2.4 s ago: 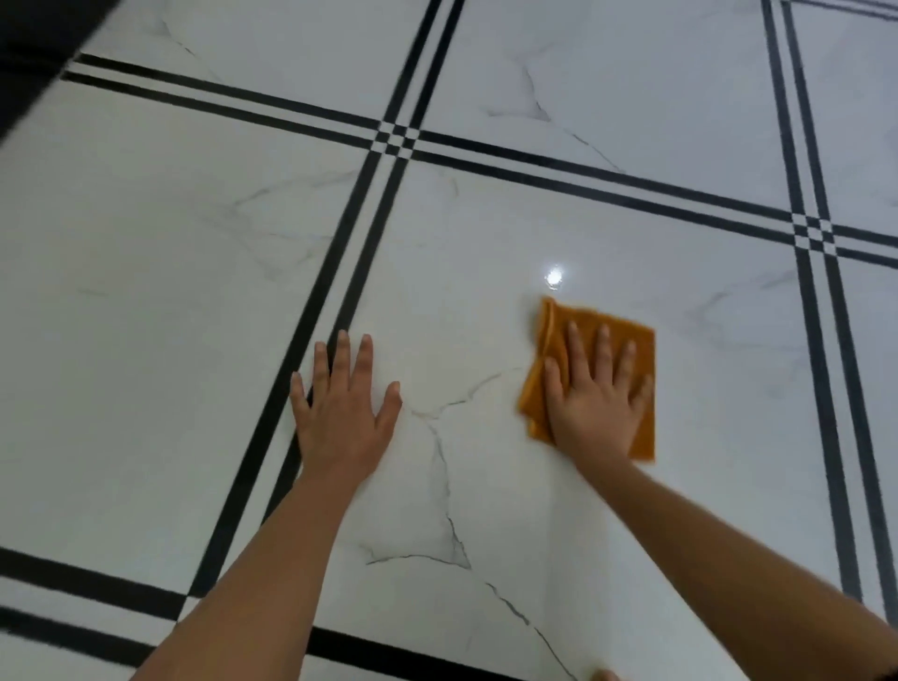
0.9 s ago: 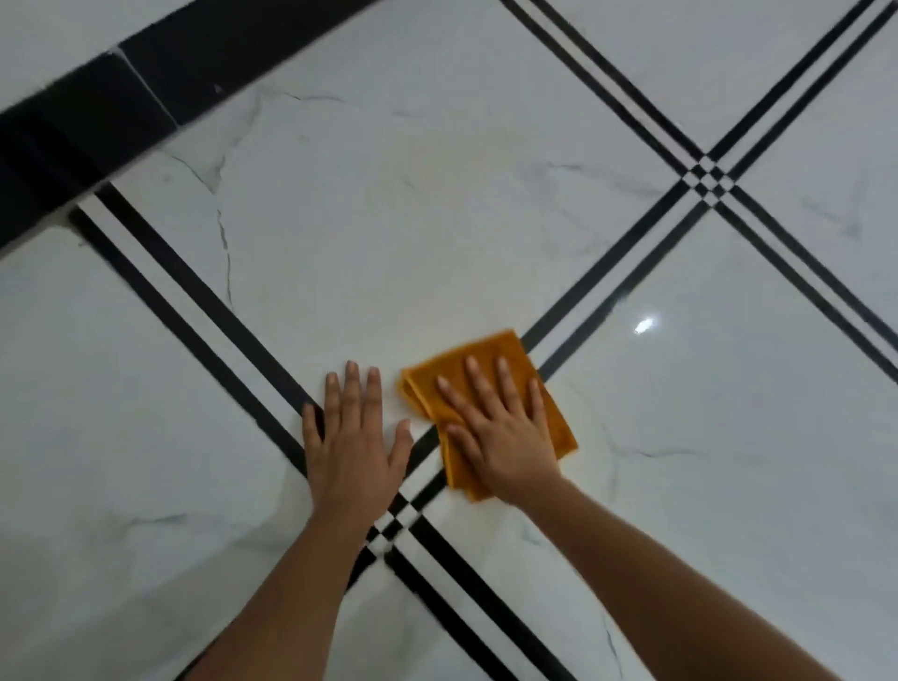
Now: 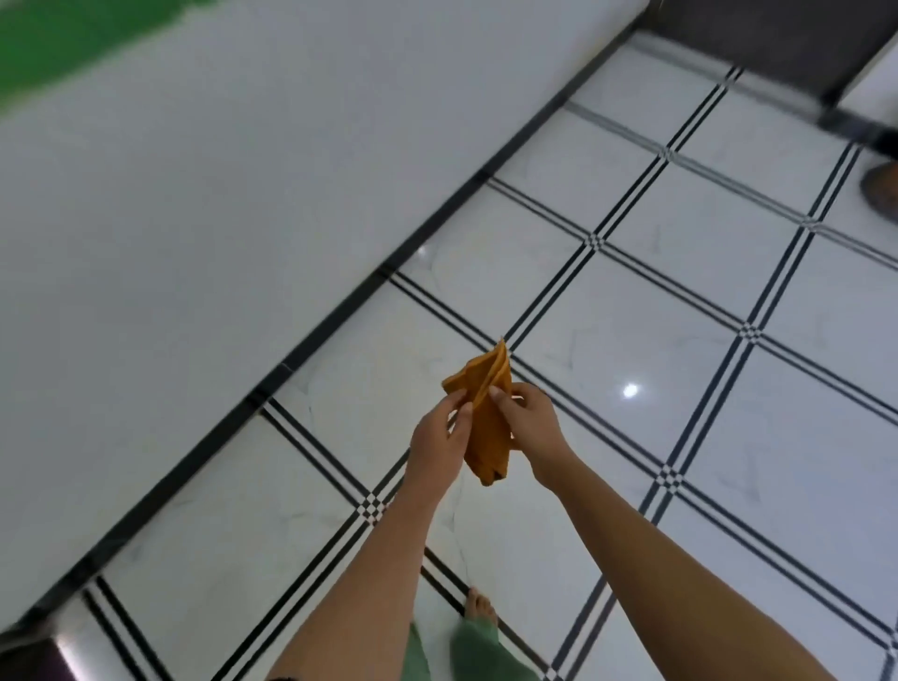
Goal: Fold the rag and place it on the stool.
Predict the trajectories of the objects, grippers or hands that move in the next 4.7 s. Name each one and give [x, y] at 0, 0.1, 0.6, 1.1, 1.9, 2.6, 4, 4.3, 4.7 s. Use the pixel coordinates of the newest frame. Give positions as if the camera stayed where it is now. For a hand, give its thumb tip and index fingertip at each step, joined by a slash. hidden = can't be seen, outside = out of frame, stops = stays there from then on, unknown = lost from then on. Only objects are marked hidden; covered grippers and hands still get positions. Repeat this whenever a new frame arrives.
orange rag: [485, 411] [507, 393] [551, 206] [553, 108] [705, 106] [862, 163] [842, 115] [828, 125] outside
left hand: [470, 401]/[470, 388] [499, 373]/[499, 362] [538, 188]/[537, 191] [461, 62]/[464, 53] [651, 30]/[656, 57] [859, 102]/[791, 91] [864, 34]/[832, 64] [872, 22]/[838, 48] outside
right hand: [493, 384]/[491, 390] [513, 349]/[508, 366] [558, 163]/[558, 176] [558, 26]/[538, 23] [671, 39]/[659, 41] [823, 53]/[838, 48] [857, 37]/[781, 30] [821, 47]/[760, 49] outside

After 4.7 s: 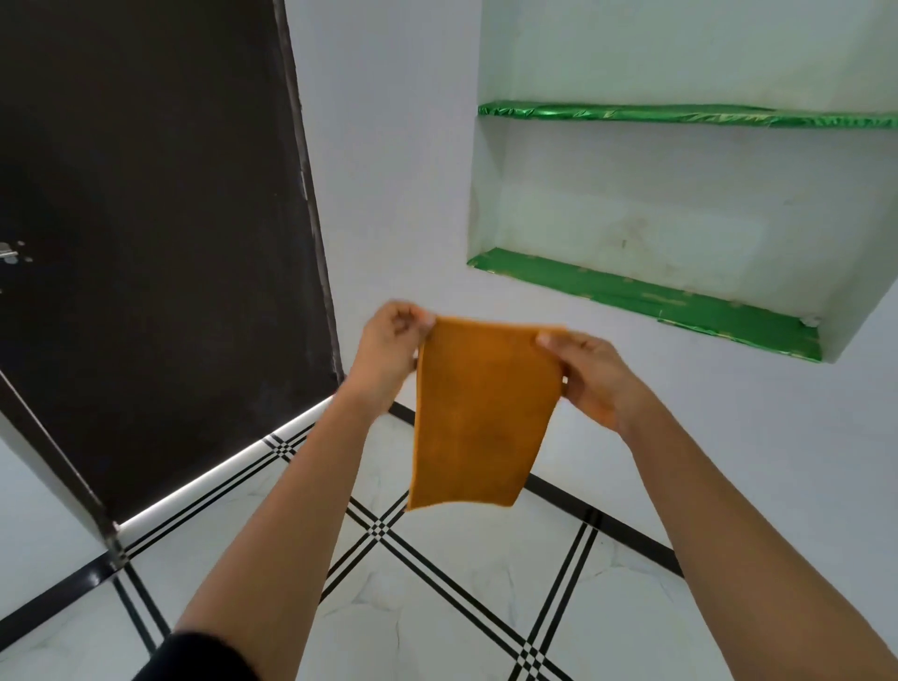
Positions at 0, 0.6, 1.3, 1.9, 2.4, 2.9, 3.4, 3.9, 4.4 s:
orange rag: [481, 411] [497, 430] [486, 403] [489, 388] [478, 364] [492, 380] [482, 381] [499, 396] [559, 429]
left hand: [428, 312]/[428, 313] [437, 385]/[468, 409] [450, 367]/[449, 336] [440, 335]/[436, 312] [437, 302]/[429, 271] [455, 380]/[460, 359] [468, 335]/[461, 329] [487, 326]/[477, 307] [518, 377]/[513, 362]
right hand: [531, 345]/[526, 343] [500, 398]/[500, 380] [533, 377]/[546, 337] [544, 364]/[543, 331] [540, 322]/[540, 327] [535, 336]/[537, 324] [497, 388]/[517, 377] [488, 364]/[494, 357] [563, 409]/[583, 401]

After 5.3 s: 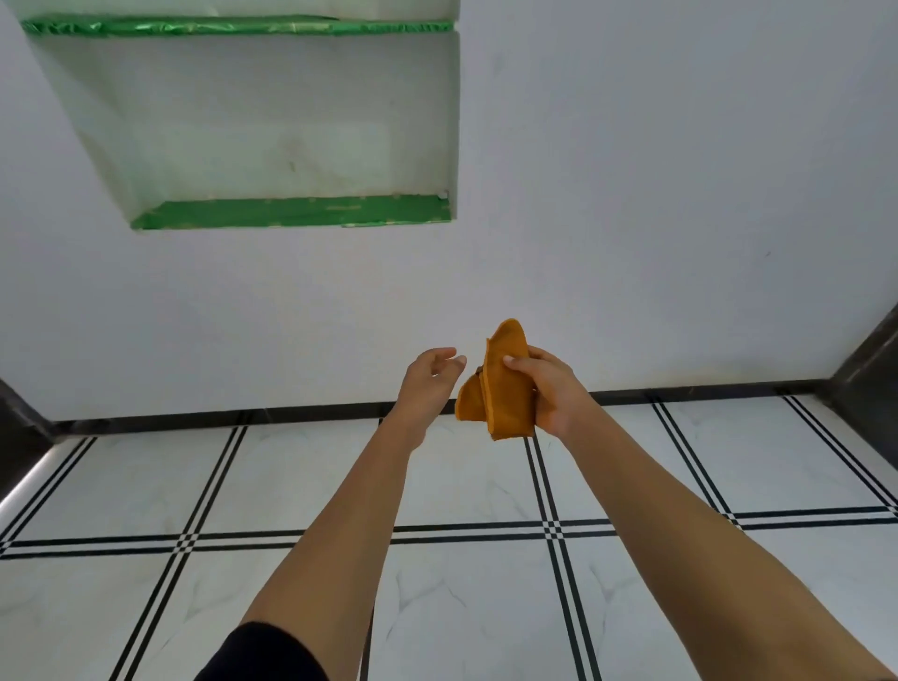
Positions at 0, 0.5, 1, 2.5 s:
orange rag: [502, 383] [526, 385] [515, 393] outside
left hand: [461, 352]/[453, 348] [519, 358]/[509, 357] [520, 352]/[504, 326] outside
right hand: [502, 358]/[515, 352] [533, 360]/[542, 350] [527, 366]/[538, 356] outside

